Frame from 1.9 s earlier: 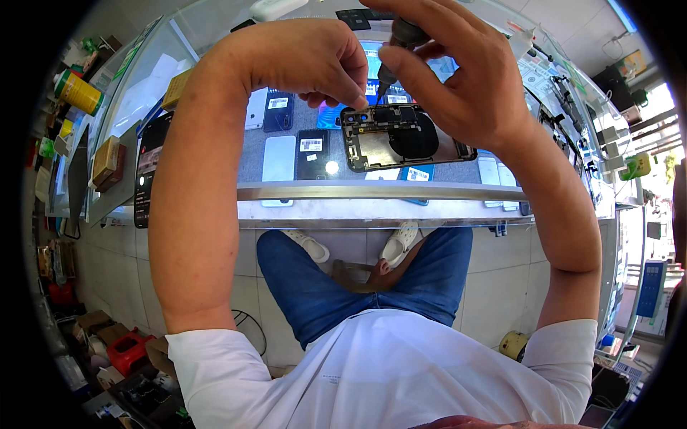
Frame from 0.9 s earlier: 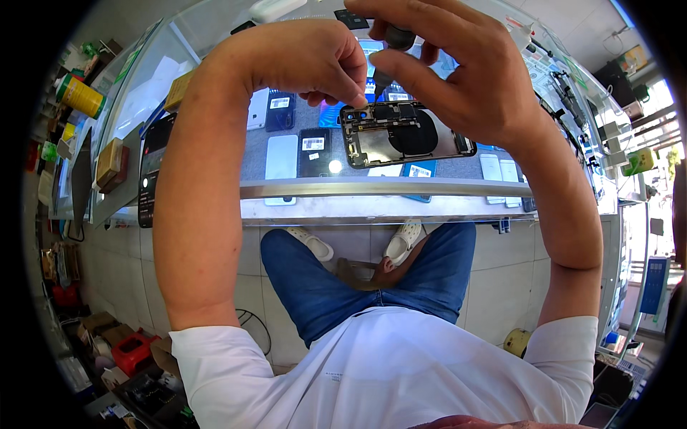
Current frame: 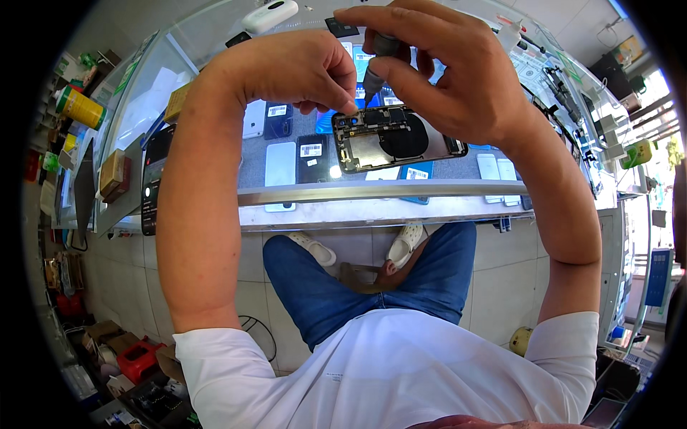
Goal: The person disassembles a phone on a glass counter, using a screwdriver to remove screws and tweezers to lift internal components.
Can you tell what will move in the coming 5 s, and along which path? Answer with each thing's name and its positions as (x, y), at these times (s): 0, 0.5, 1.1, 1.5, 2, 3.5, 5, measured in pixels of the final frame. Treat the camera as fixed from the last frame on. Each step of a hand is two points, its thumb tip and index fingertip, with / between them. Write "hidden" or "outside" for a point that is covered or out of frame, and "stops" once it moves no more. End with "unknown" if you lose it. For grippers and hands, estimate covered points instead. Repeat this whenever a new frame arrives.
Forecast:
gray precision screwdriver: (377, 71) (378, 58) (376, 9) (334, 48) (325, 62) (338, 58) (341, 49)
metal tweezers: hidden hidden (541, 129) (526, 121) (534, 128) (463, 26) (470, 29)
left hand: (354, 113)/(334, 106) (344, 109)/(328, 108) (368, 29)/(368, 36) (336, 55)/(308, 67) (326, 78)/(295, 73) (337, 72)/(298, 71) (355, 53)/(335, 45)
right hand: (384, 70)/(360, 23) (362, 66)/(342, 29) outside (534, 134)/(537, 128) (536, 134)/(508, 119) (453, 21)/(453, 39) (456, 23)/(452, 40)

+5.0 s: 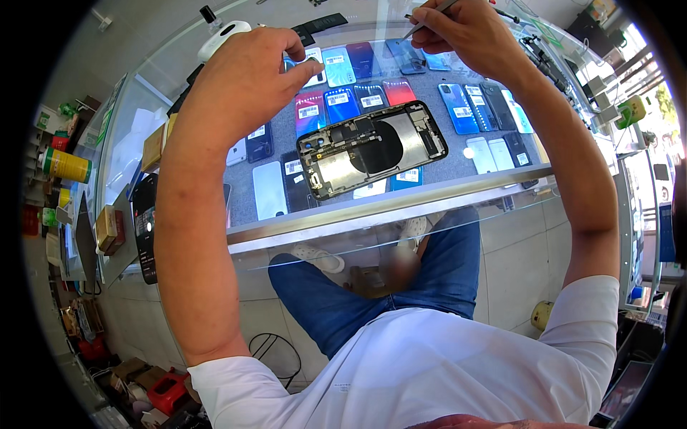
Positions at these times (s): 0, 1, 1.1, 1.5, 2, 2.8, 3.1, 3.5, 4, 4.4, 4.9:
metal tweezers: (432, 14) (431, 27) (423, 28) (417, 37) (416, 32) (422, 24) (429, 23) (450, 13) (462, 10) (465, 11) (457, 12)
tiny metal phone part: hidden (363, 66) (371, 68) (372, 78) (368, 69) (359, 63) (361, 63) (364, 58) (371, 57) (373, 58) (379, 51)
left hand: (312, 66)/(291, 61) (344, 75)/(352, 57) (342, 77)/(352, 58) (335, 78)/(347, 64) (340, 82)/(347, 68) (351, 73)/(347, 62) (349, 72)/(347, 62) (357, 70)/(352, 56) (363, 65)/(359, 54) (366, 67)/(361, 54) (362, 62)/(365, 45)
right hand: (417, 9)/(417, 29) (407, 22)/(395, 45) (404, 22)/(396, 49) (400, 31)/(397, 58) (392, 27)/(383, 49) (402, 15)/(386, 35) (401, 16)/(386, 35) (430, 7)/(395, 24) (442, 3)/(407, 21) (441, 8)/(410, 25) (446, 1)/(409, 24)

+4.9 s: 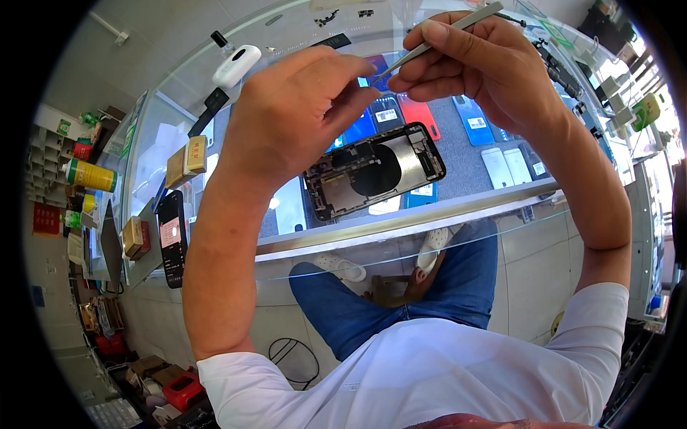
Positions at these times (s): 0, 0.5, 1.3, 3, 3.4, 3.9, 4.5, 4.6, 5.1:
metal tweezers: (440, 38) (436, 36) (465, 41) (459, 165) (454, 150) (453, 131) (448, 108) (444, 104) (432, 91)
left hand: (361, 90)/(362, 75) (365, 86)/(371, 72) (362, 89)/(364, 80) (335, 132)/(337, 120) (338, 200)/(347, 132) (325, 225)/(350, 153) (339, 192)/(359, 154) (344, 173)/(358, 150) (353, 175)/(364, 159)
right hand: (437, 21)/(404, 47) (450, 10)/(408, 39) (446, 37)/(426, 50) (422, 161)/(404, 138) (427, 154)/(412, 137) (423, 149)/(413, 131) (417, 126)/(411, 119) (415, 120)/(408, 115) (406, 113)/(403, 112)

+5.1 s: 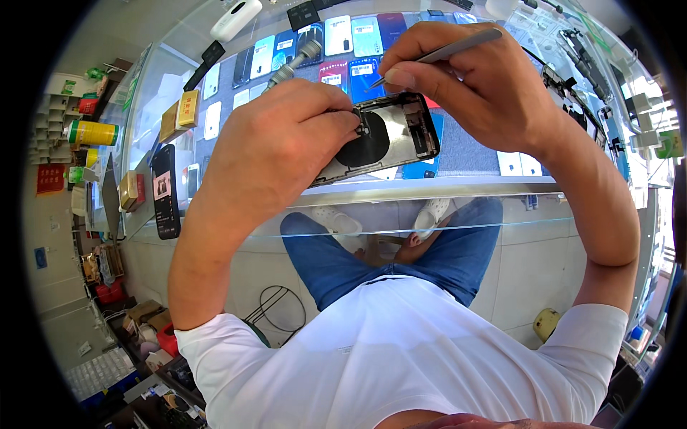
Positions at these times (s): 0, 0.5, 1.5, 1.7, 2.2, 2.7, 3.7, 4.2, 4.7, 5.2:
opened phone chassis: (367, 139) (369, 138) (370, 139) (371, 137) (376, 141) (383, 144) (374, 144) stops
metal tweezers: (435, 56) (431, 55) (429, 50) (430, 49) (432, 42) (433, 47) (428, 70) (430, 62) (428, 55) (405, 58)
left hand: (340, 135)/(352, 120) (337, 137)/(350, 122) (336, 136)/(349, 122) (341, 133)/(353, 118) (355, 154)/(352, 120) (382, 191)/(378, 134) (365, 189)/(376, 132) (365, 188)/(377, 130) (362, 175)/(369, 130) (344, 120)/(337, 98)
right hand: (400, 76)/(400, 74) (398, 73)/(394, 71) (396, 77)/(401, 80) (398, 76)/(402, 79) (395, 57)/(397, 55) (395, 66)/(398, 58) (405, 82)/(391, 73) (404, 75)/(396, 66) (399, 60)/(393, 65) (416, 26)/(376, 61)

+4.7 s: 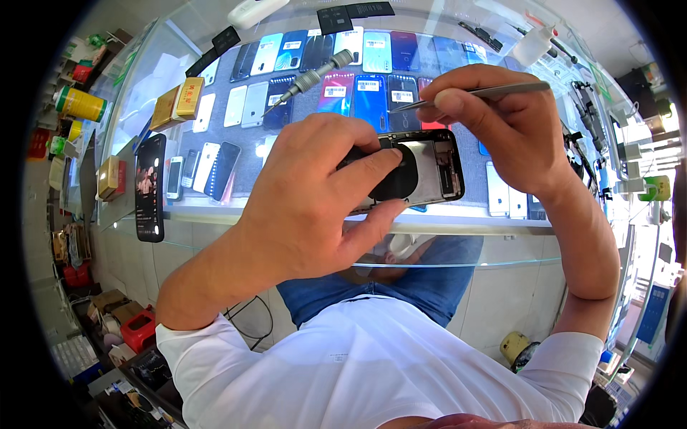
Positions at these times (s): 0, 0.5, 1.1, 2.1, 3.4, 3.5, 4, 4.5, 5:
metal tweezers: (469, 95) (455, 98) (473, 124) (476, 131) (483, 96) (479, 87) (470, 90) (462, 88) (462, 92)
left hand: (376, 202)/(395, 159) (372, 145)/(371, 121) (367, 143)/(373, 127) (366, 146)/(373, 128) (361, 158)/(369, 134) (367, 176)/(374, 143) (374, 214)/(393, 158) (381, 216)/(400, 159) (381, 216)/(398, 160)
right hand: (443, 96)/(429, 96) (479, 71)/(420, 91) (463, 127)/(433, 111) (457, 138)/(437, 120) (477, 93)/(446, 91) (479, 76)/(447, 81) (454, 85)/(436, 96) (438, 89)/(430, 103) (434, 95)/(428, 104)

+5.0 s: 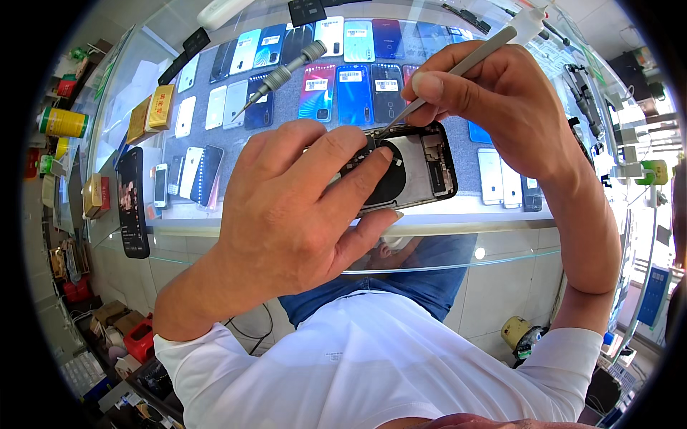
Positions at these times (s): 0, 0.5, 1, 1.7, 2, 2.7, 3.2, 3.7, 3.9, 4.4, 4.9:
metal tweezers: (449, 78) (452, 80) (451, 83) (452, 83) (454, 86) (452, 86) (446, 72) (425, 68) (421, 68) (426, 71) (462, 100)
right hand: (416, 83)/(411, 94) (424, 85)/(412, 92) (420, 92)/(410, 95) (421, 90)/(410, 95) (429, 90)/(411, 92) (427, 92)/(413, 95) (425, 75)/(416, 87) (392, 65)/(405, 98) (392, 68)/(404, 98) (396, 69)/(409, 97) (436, 117)/(420, 111)

